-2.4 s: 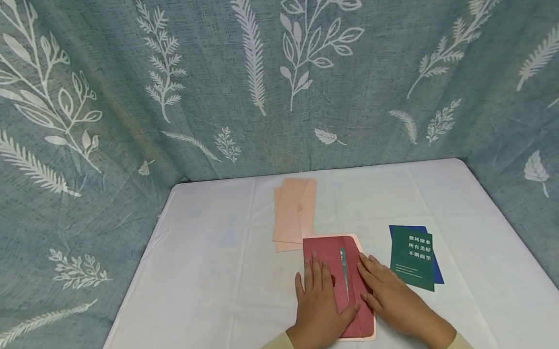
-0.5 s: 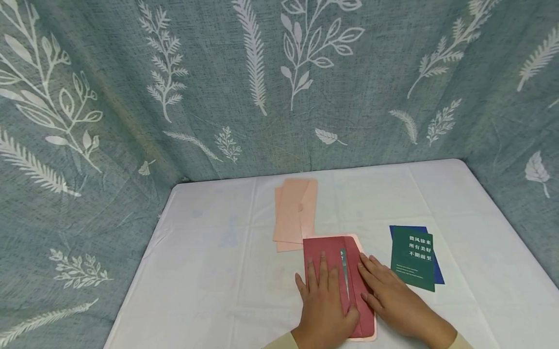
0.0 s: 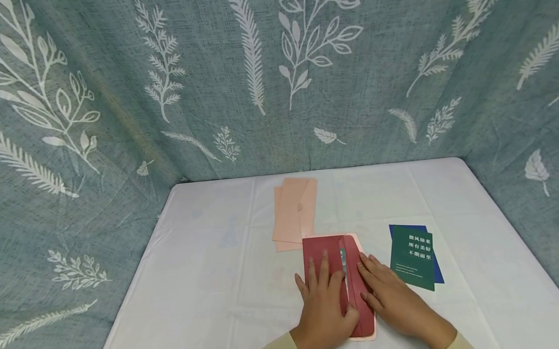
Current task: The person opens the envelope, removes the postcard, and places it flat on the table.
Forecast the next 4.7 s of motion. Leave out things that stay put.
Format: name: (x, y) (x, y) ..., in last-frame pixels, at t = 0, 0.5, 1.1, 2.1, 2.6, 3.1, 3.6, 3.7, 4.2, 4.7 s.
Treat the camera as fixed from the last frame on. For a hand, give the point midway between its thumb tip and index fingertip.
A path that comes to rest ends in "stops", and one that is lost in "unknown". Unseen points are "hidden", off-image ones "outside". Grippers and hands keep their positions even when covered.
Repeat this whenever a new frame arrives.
right hand: (344, 275) (344, 274) (341, 270) (332, 273) (332, 274) (332, 275) (334, 276) (335, 276) (340, 271) (343, 272)

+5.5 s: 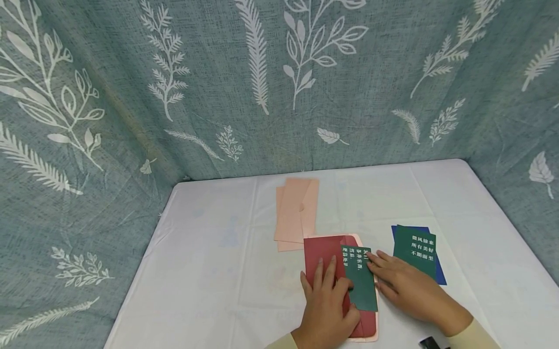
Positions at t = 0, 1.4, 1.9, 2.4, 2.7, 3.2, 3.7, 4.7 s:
right hand: (355, 271) (359, 267) (368, 251) (382, 236) (388, 236) (380, 242) (369, 249) (360, 257)

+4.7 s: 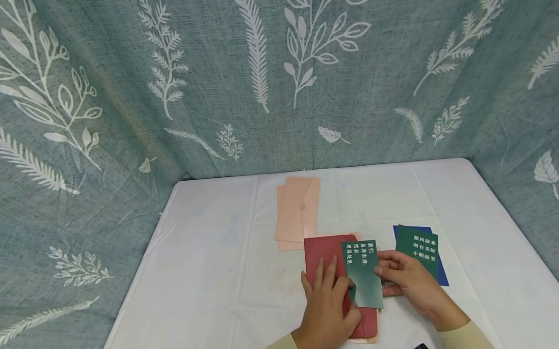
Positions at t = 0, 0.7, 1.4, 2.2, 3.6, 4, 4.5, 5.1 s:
teal postcard with four lines of text: (360, 273) (363, 272) (368, 268) (380, 259) (402, 253) (409, 251) (417, 253) (420, 254)
right hand: (360, 257) (365, 258) (372, 254) (384, 249) (403, 243) (411, 240) (422, 240) (428, 238)

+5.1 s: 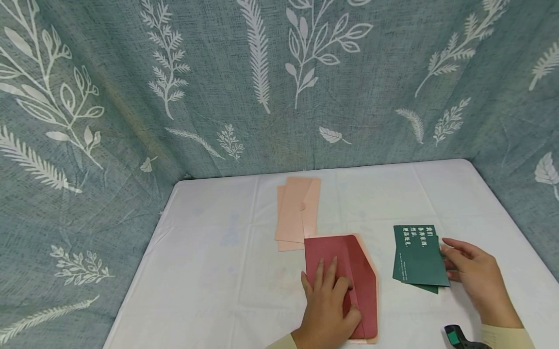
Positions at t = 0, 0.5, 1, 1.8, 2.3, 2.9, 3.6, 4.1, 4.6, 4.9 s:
left hand: (339, 293) (338, 293) (339, 292) (339, 292) (340, 292) (340, 292) (341, 291) (340, 291) (328, 268) (310, 253)
right hand: (429, 239) (437, 239) (428, 236) (390, 239) (375, 247) (354, 266) (346, 276) (346, 276) unknown

